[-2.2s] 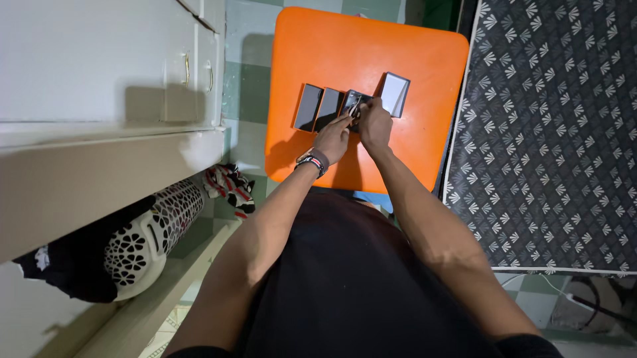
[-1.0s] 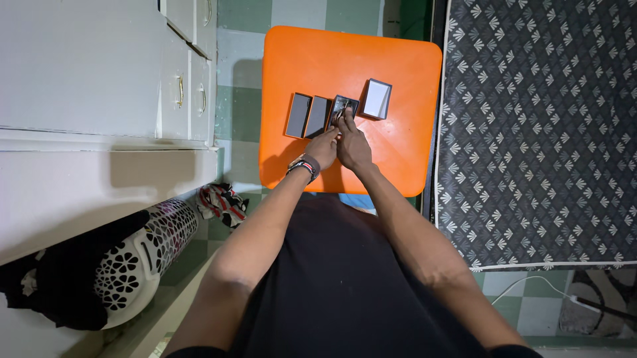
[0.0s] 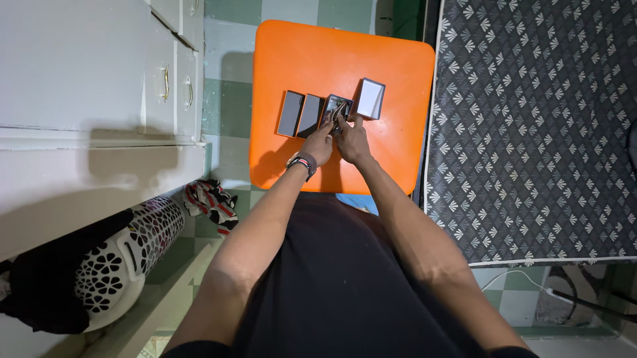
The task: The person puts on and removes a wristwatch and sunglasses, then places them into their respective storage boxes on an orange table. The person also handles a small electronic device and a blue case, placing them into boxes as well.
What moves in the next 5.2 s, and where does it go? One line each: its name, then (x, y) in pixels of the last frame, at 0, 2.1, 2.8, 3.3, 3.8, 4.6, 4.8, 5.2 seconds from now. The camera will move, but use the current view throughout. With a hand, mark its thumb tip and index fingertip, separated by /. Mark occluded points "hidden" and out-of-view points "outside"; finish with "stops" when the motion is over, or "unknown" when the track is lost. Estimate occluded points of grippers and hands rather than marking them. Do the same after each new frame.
metal-framed aviator glasses: hidden hidden (342, 62) (318, 61) (312, 60) (315, 71) stops
wristwatch with brown strap: (304, 160) hidden (241, 139) (258, 94) (272, 91) (288, 128) (297, 133) (312, 127)

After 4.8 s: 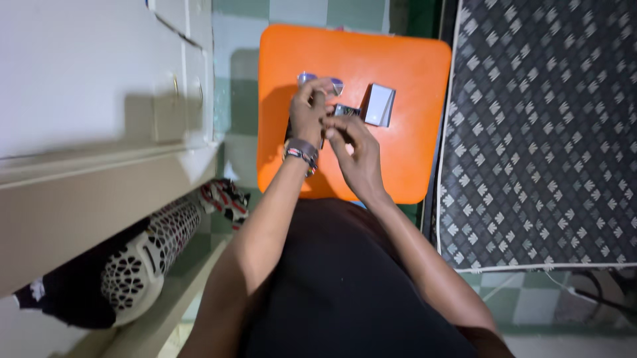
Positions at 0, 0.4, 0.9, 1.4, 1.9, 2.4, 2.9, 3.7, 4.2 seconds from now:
wristwatch with brown strap: (302, 149) (314, 149) (321, 163) (330, 155) (319, 157) (315, 161) (318, 165) (316, 171) (310, 173)
left hand: (319, 89)/(328, 83) (344, 73)/(356, 62) (349, 60)/(359, 45) (362, 44)/(379, 34) (343, 46)/(361, 35) (338, 53)/(355, 43) (347, 57)/(364, 50) (345, 66)/(363, 57) (335, 67)/(345, 56)
right hand: (331, 132)/(328, 123) (337, 171)/(338, 162) (348, 180)/(349, 164) (356, 173)/(363, 164) (355, 171)/(347, 160) (339, 178)/(341, 167) (339, 187)/(346, 169) (339, 186)/(337, 192) (332, 188)/(326, 192)

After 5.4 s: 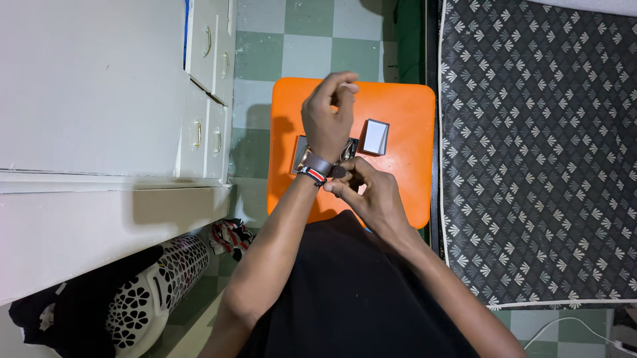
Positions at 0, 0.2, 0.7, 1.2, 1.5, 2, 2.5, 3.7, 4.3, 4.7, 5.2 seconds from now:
wristwatch with brown strap: (318, 164) (315, 166) (315, 164) (313, 166) (315, 162) (317, 162) (311, 163) (310, 170) stops
left hand: (343, 88)/(353, 78) (328, 86)/(338, 77) (326, 88)/(336, 80) (322, 90)/(332, 81) (329, 87)/(339, 79) (327, 87)/(339, 79) (316, 88)/(327, 81) (314, 99)/(323, 93) stops
right hand: (331, 186)/(338, 174) (339, 176)/(338, 164) (336, 178)/(336, 168) (331, 181)/(331, 176) (337, 177)/(338, 170) (341, 173)/(342, 166) (331, 178)/(334, 170) (329, 183)/(333, 182) (331, 174)/(331, 169) (318, 185)/(326, 168) (323, 185)/(331, 172)

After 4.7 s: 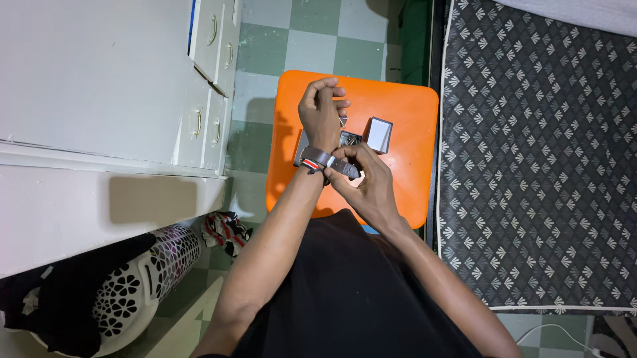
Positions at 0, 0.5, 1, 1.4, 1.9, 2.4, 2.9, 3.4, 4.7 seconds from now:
wristwatch with brown strap: (317, 157) (316, 157) (316, 166) (321, 167) (318, 165) (315, 163) (315, 160) (319, 162) (371, 180)
left hand: (328, 88)/(336, 84) (326, 87)/(335, 80) (337, 85)/(347, 80) (361, 90)/(363, 86) (338, 81)/(344, 76) (332, 78)/(338, 73) (330, 75)/(338, 72) (332, 78)/(341, 75) (359, 90)/(373, 91)
right hand: (328, 173)/(336, 157) (333, 174)/(341, 162) (337, 176)/(332, 176) (347, 179)/(340, 181) (339, 185)/(333, 171) (338, 184)/(332, 171) (335, 183)/(339, 169) (329, 178)/(340, 164) (382, 155)/(384, 150)

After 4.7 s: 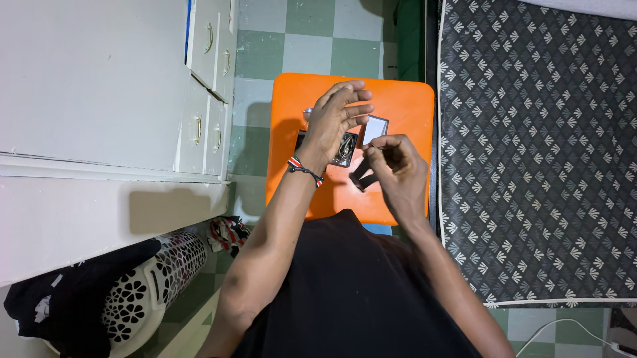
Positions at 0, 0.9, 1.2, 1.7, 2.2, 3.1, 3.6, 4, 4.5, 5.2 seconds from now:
wristwatch with brown strap: (362, 176) (354, 140) (354, 136) (357, 150) (344, 131) (323, 140) (304, 145) (301, 142) (296, 138) (297, 134)
left hand: (347, 87)/(361, 87) (367, 155)/(365, 124) (360, 146)/(360, 130) (357, 138)/(359, 140) (338, 138)/(334, 119) (305, 165)/(308, 166) (299, 155)/(297, 143) (298, 159)/(293, 144) (292, 173)/(296, 156) (299, 174)/(301, 157)
right hand: (371, 150)/(373, 145) (392, 114)/(395, 110) (404, 114)/(406, 108) (400, 116)/(397, 100) (353, 136)/(356, 116) (333, 143)/(332, 139) (312, 151)/(311, 146) (306, 152)/(312, 138) (304, 148)/(309, 138) (303, 161)/(302, 147)

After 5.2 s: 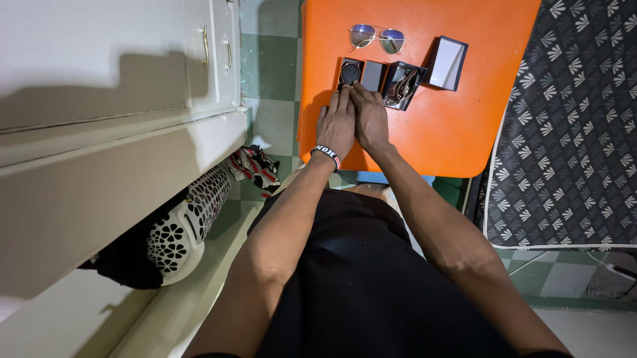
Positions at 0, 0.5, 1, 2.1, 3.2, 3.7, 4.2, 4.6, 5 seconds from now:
left hand: (344, 121)/(347, 98) (347, 121)/(350, 99) (354, 125)/(352, 104) (436, 62)/(437, 59) (429, 59)/(439, 56) (434, 58)/(441, 53) (427, 57)/(437, 53) (440, 88)/(446, 92) (447, 112)/(455, 107)
right hand: (352, 108)/(351, 87) (365, 108)/(357, 92) (366, 126)/(357, 107) (408, 157)/(418, 140) (416, 168)/(427, 164) (422, 177)/(422, 168) (423, 177)/(429, 164) (430, 164)/(433, 148) (432, 159)/(435, 147)

